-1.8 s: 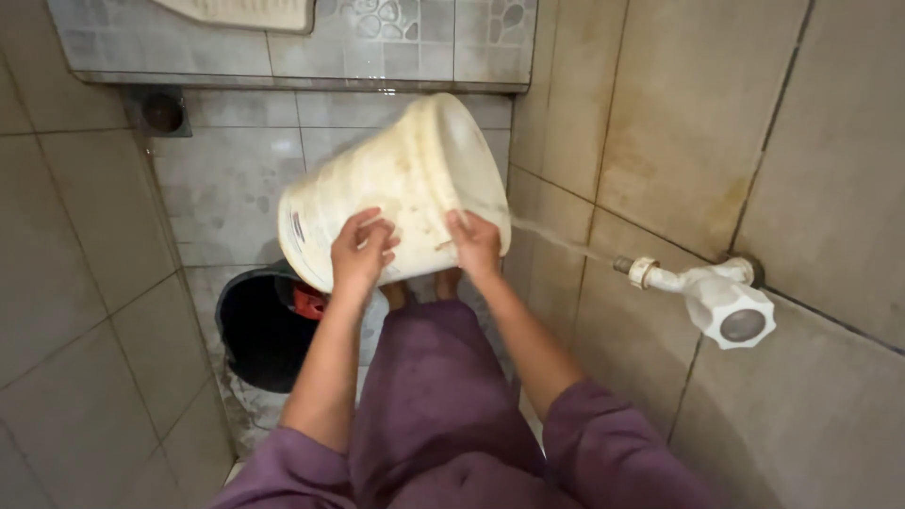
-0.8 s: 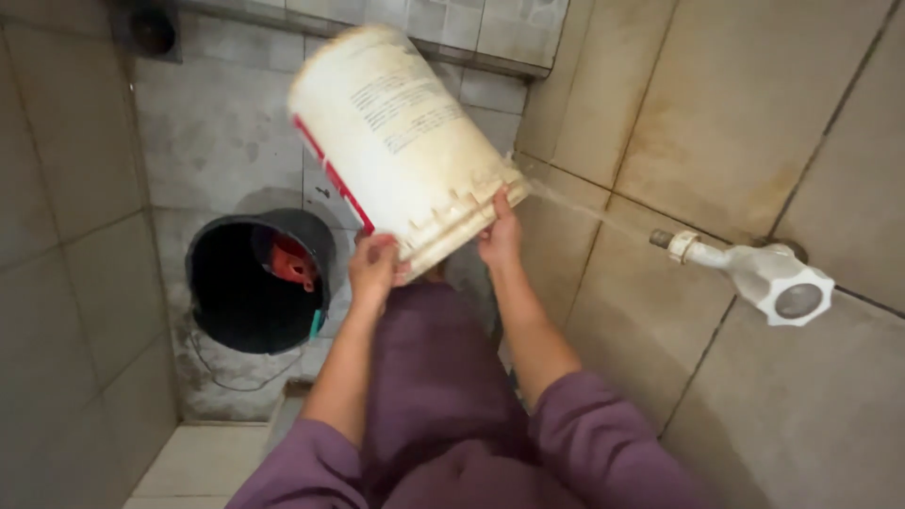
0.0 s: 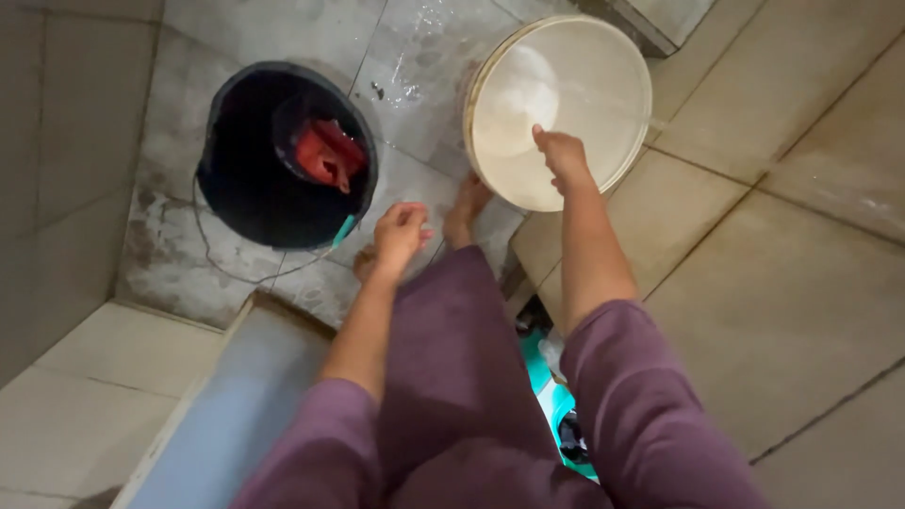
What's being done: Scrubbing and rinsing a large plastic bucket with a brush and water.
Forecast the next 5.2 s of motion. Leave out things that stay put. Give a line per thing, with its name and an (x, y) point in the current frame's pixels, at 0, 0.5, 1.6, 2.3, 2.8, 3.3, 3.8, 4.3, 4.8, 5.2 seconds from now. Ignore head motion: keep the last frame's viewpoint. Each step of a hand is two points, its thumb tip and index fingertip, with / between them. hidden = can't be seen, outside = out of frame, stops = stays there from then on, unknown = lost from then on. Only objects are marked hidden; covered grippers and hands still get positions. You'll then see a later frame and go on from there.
black bucket with wire handle: (287, 156) (287, 156) (264, 152) (384, 207) (453, 256) (501, 262) (510, 271) (510, 257) (506, 254) (482, 258)
red plastic water dipper: (328, 153) (328, 153) (300, 147) (366, 197) (478, 253) (488, 154) (538, 95) (563, 104) (461, 97) (366, 129)
left hand: (421, 210)/(423, 208) (383, 239)/(385, 243) (335, 163)/(315, 176) (349, 247)/(350, 239) (436, 287)/(421, 297) (493, 239)/(485, 233) (536, 166)/(515, 160) (523, 201)/(533, 164) (451, 175)/(432, 136) (366, 189)/(356, 178)
right hand: (535, 125)/(538, 144) (457, 187)/(458, 174) (332, 203)/(338, 200) (412, 259)/(435, 249) (482, 308)/(483, 305) (521, 313)/(521, 309) (531, 327)/(530, 321) (518, 325)/(523, 315) (511, 317)/(512, 324) (505, 319)/(510, 319)

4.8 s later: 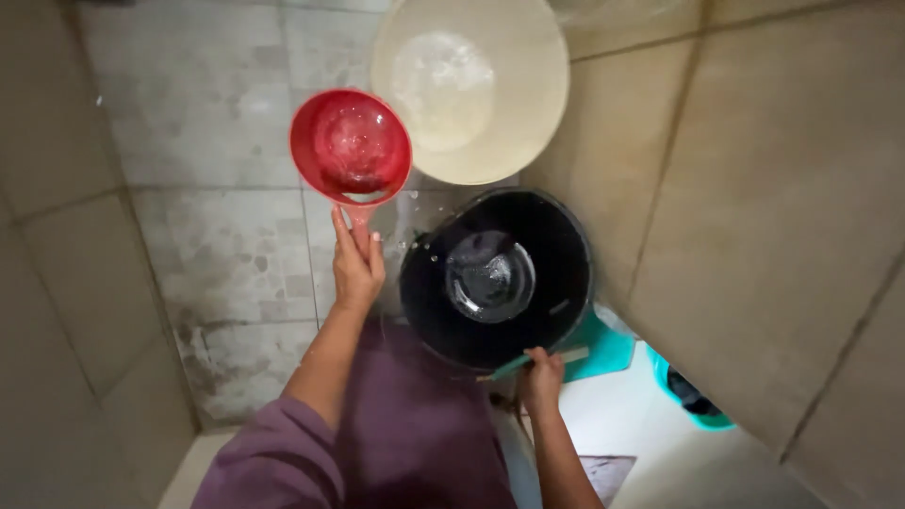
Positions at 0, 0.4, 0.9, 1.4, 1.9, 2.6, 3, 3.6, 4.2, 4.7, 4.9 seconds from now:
white Nippon Paint bucket: (470, 85) (470, 85) (470, 85) (506, 106) (484, 113) (315, 124) (219, 91) outside stops
black bucket with wire handle: (496, 280) (477, 294) (474, 298) (509, 310) (535, 314) (480, 215) (452, 145) (397, 39) outside outside outside
red plastic water dipper: (351, 148) (293, 218) (273, 233) (279, 243) stops
left hand: (375, 235)/(330, 207) (320, 277)/(307, 270) (298, 273)/(299, 276) (476, 204)/(478, 192) (473, 208)/(474, 203) (276, 177)/(231, 145) (309, 204)/(288, 175) (312, 211)/(305, 198) (329, 241)/(327, 230) (320, 253)/(314, 242) (323, 248)/(319, 239)
right hand: (531, 348)/(536, 356) (526, 352)/(532, 351) (527, 354)/(534, 354) (557, 382)/(562, 367) (575, 390)/(583, 381) (504, 299)/(532, 313) (419, 241)/(449, 252) (347, 147)/(374, 152) (296, 98)/(328, 99) (241, 101)/(261, 92) (243, 123)/(270, 119)

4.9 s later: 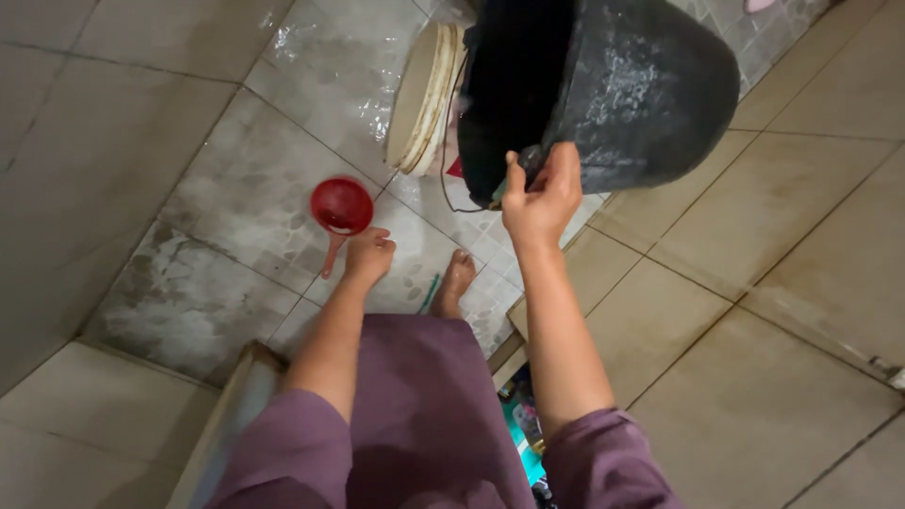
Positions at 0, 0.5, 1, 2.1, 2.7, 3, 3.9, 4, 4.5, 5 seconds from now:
white Nippon Paint bucket: (430, 105) (430, 105) (430, 105) (430, 105) (430, 105) (430, 105) (502, 154) (507, 157) (523, 168) (529, 152)
black bucket with wire handle: (594, 96) (584, 85) (600, 96) (331, 173) (278, 138) (252, 135) (357, 125) stops
green toothbrush: (430, 293) (430, 293) (430, 293) (430, 293) (430, 293) (431, 297) (436, 314) (435, 320) (468, 262) (551, 235)
left hand: (389, 242)/(387, 232) (393, 247)/(390, 239) (392, 250)/(390, 241) (297, 292)/(271, 283) (265, 253)/(250, 240) (249, 230)/(238, 218) (408, 271)/(407, 282) (413, 267)/(411, 271) (415, 147)/(379, 108) (398, 104)/(382, 70)
right hand: (511, 155)/(543, 171) (495, 148)/(521, 159) (528, 150)/(559, 165) (389, 255)/(408, 235) (344, 211)/(356, 189) (355, 208)/(369, 196) (435, 300)/(437, 296) (432, 301)/(432, 298) (476, 284)/(479, 268) (531, 259)/(539, 260)

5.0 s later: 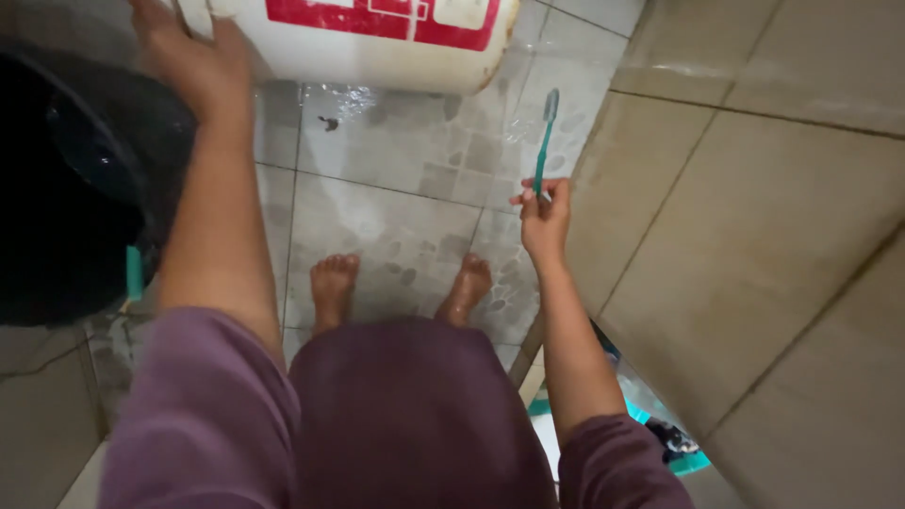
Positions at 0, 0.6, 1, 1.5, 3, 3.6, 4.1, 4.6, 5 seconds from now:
white Nippon Paint bucket: (361, 37) hidden hidden hidden hidden hidden hidden outside outside
green toothbrush: (544, 146) (630, 82) (660, 45) (638, 55) outside outside outside (596, 60) (601, 48)
left hand: (219, 32)/outside (464, 48)/outside (551, 79)/(502, 2) (443, 94)/(485, 18) (449, 108)/(488, 39) (448, 110)/(488, 31) (442, 110)/(483, 45) (445, 115)/(484, 57) (469, 127)/(473, 41)
right hand: (528, 189)/(539, 188) (634, 124)/(637, 122) (645, 100)/(654, 83) (631, 105)/(632, 90) (599, 33)/(600, 15) (598, 45)/(600, 21) (596, 15)/(594, 1) (602, 106)/(601, 99) (602, 101)/(606, 88)

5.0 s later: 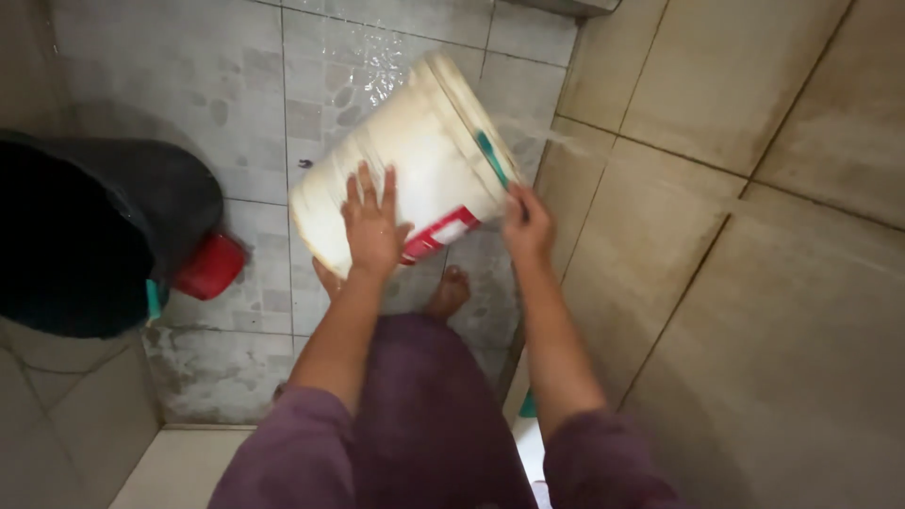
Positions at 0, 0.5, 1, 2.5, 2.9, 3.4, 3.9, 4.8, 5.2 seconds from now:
white Nippon Paint bucket: (402, 170) (414, 196) (405, 177) (418, 175) (421, 174) (399, 145) (395, 169) (400, 200) (395, 205)
green toothbrush: (495, 164) (469, 131) (514, 211) (495, 166) (539, 216) (508, 220) (514, 184) (504, 251) (501, 251)
left hand: (408, 224)/(395, 167) (411, 264)/(402, 187) (375, 209)/(380, 148) (437, 240)/(411, 167) (438, 236)/(448, 164) (426, 212)/(448, 155) (428, 247)/(435, 186) (430, 270)/(464, 193) (414, 255)/(458, 207)
right hand: (512, 196)/(515, 184) (491, 161)/(489, 151) (526, 240)/(527, 233) (491, 206)/(492, 192) (527, 242)/(530, 234) (507, 257)/(512, 244) (511, 226)/(512, 214) (498, 295)/(503, 281) (496, 287)/(498, 276)

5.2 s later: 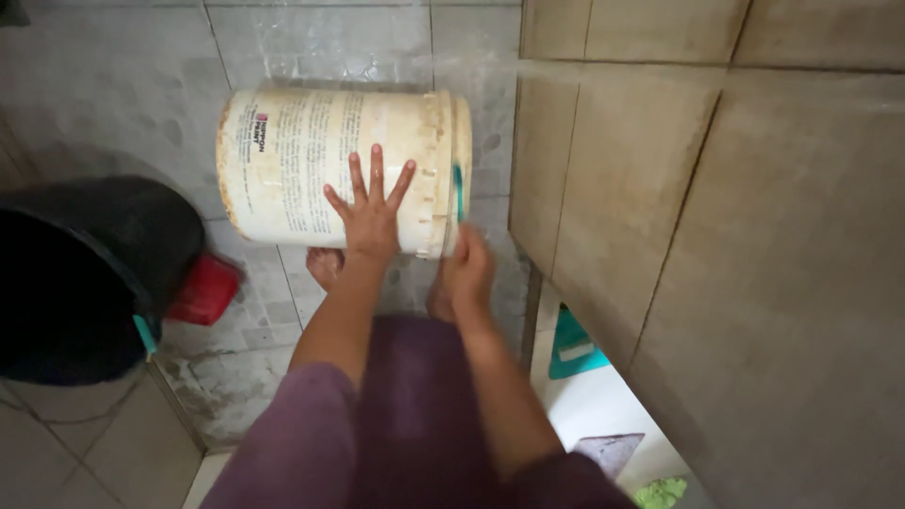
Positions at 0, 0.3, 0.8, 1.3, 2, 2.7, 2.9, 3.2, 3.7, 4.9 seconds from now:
white Nippon Paint bucket: (345, 170) (343, 170) (316, 153) (327, 146) (302, 114) (303, 128) (305, 128) (309, 128) (307, 125) (282, 168)
green toothbrush: (460, 198) (460, 196) (442, 157) (470, 128) (474, 154) (420, 83) (435, 181) (441, 181) (449, 235) (431, 211)
left hand: (377, 220)/(410, 162) (375, 221)/(409, 156) (384, 217)/(368, 107) (240, 155)/(181, 161) (404, 121)/(385, 102) (413, 164)/(405, 171) (414, 163)/(407, 172) (417, 152)/(408, 163) (414, 146)/(403, 157) (355, 284)/(351, 259)
right hand: (461, 236)/(461, 225) (462, 236)/(464, 225) (450, 197)/(451, 185) (443, 164)/(449, 155) (437, 182)/(447, 166) (433, 138)/(429, 112) (444, 223)/(444, 203) (451, 221)/(449, 200) (460, 270)/(461, 251) (446, 243)/(443, 231)

